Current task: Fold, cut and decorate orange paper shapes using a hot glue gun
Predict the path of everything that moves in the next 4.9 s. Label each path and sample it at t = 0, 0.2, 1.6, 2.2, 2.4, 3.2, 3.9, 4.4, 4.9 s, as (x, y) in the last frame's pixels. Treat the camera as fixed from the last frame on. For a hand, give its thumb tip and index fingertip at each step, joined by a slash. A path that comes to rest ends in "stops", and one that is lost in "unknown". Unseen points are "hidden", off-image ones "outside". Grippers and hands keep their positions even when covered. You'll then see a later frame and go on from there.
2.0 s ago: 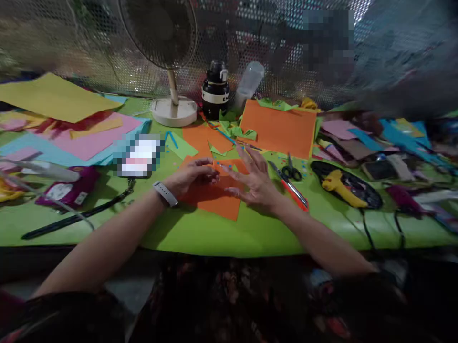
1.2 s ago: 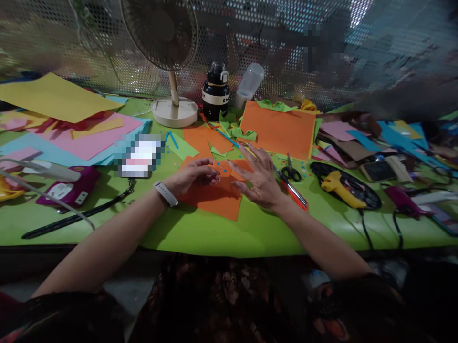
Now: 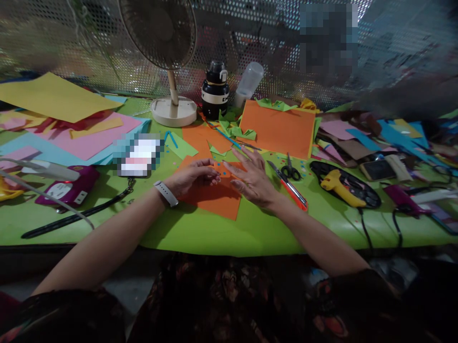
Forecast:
left hand: (217, 172)/(215, 166) (218, 173)/(217, 167) (218, 174)/(216, 167) (222, 178)/(221, 172) (224, 186)/(224, 176) stops
right hand: (230, 183)/(220, 164) (233, 181)/(219, 165) (235, 184)/(224, 171) (234, 171)/(229, 166) (232, 175)/(229, 170) (230, 181)/(225, 171) stops

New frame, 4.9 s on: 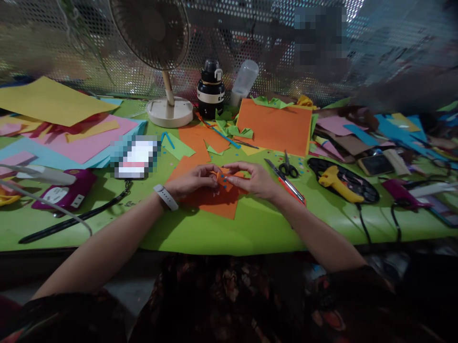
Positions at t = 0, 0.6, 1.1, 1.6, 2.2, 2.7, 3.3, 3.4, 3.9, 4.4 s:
small orange paper cutout with blue dots: (222, 177) (219, 175) (217, 173) (218, 168) (216, 172) stops
yellow hot glue gun: (336, 183) (336, 183) (336, 180) (319, 180) (272, 181) (257, 184) stops
left hand: (220, 186)/(220, 176) (215, 179)/(215, 169) (214, 176)/(214, 167) (218, 175)/(213, 171) (216, 179)/(211, 173) stops
right hand: (227, 179)/(222, 168) (329, 172)/(331, 162) (334, 189)/(342, 177) unknown

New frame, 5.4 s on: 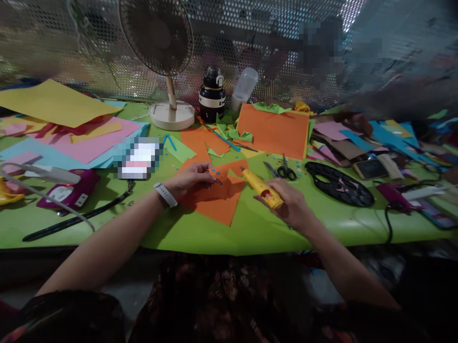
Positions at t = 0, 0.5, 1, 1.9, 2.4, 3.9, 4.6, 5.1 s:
yellow hot glue gun: (263, 189) (319, 179) (319, 179) (317, 179) (319, 182) stops
right hand: (260, 200)/(263, 192) (318, 186)/(325, 178) (294, 166)/(301, 158) (322, 166)/(325, 166) (265, 190)/(261, 173) (231, 194)/(219, 170) (224, 198)/(218, 173) (229, 189)/(224, 164)

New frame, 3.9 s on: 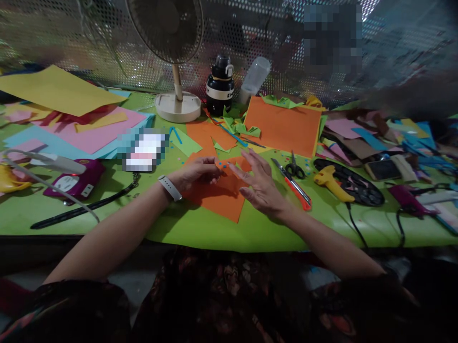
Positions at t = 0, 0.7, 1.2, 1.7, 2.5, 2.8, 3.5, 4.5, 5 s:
small orange paper cutout with blue dots: (223, 167) (222, 169) (224, 169) (235, 169) stops
left hand: (223, 173)/(224, 169) (223, 175)/(225, 168) (223, 175)/(224, 170) (226, 172)/(229, 155) (231, 178)/(234, 156) (232, 178)/(234, 160) stops
right hand: (239, 190)/(227, 165) (231, 194)/(225, 167) (236, 185)/(232, 159) (243, 172)/(243, 153) (238, 173)/(239, 153) (238, 174)/(239, 153) stops

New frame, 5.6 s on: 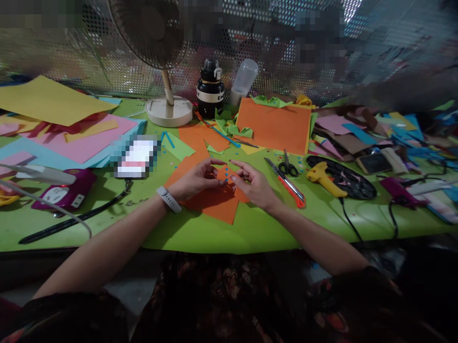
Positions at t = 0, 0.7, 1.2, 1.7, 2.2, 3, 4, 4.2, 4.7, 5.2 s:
left hand: (225, 183)/(226, 165) (226, 182)/(227, 165) (225, 182)/(226, 165) (225, 180)/(225, 163) (227, 182)/(225, 163) (224, 176)/(224, 161) stops
right hand: (230, 177)/(228, 160) (230, 178)/(228, 160) (229, 179)/(228, 160) (232, 176)/(229, 159) (230, 180)/(226, 159) (232, 180)/(225, 159) (244, 165)/(240, 147) (229, 174)/(233, 150) (239, 166)/(236, 149) (228, 175)/(228, 173)

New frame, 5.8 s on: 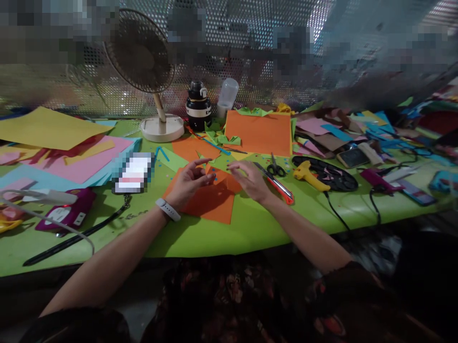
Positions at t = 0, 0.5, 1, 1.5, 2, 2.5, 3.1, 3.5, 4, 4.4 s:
small orange paper cutout with blue dots: (212, 174) (201, 170) (199, 168) (192, 165) (191, 167) (193, 166) (188, 164) (191, 165) stops
yellow hot glue gun: (308, 175) (308, 175) (308, 175) (308, 175) (306, 173) (319, 166) (236, 147) (236, 157) (234, 161) (233, 161)
left hand: (214, 176)/(211, 161) (211, 172)/(203, 155) (213, 176)/(214, 170) (206, 167)/(206, 168) (206, 168)/(205, 169) (207, 169)/(207, 171) (205, 166)/(203, 168) (206, 168)/(205, 169) stops
right hand: (232, 167)/(230, 171) (224, 177)/(226, 179) (218, 164)/(223, 171) (268, 164)/(266, 165) (310, 186)/(311, 177) (318, 174)/(323, 164) (229, 171)/(231, 167) (227, 177)/(231, 174) (226, 177)/(228, 172) (225, 177)/(226, 174)

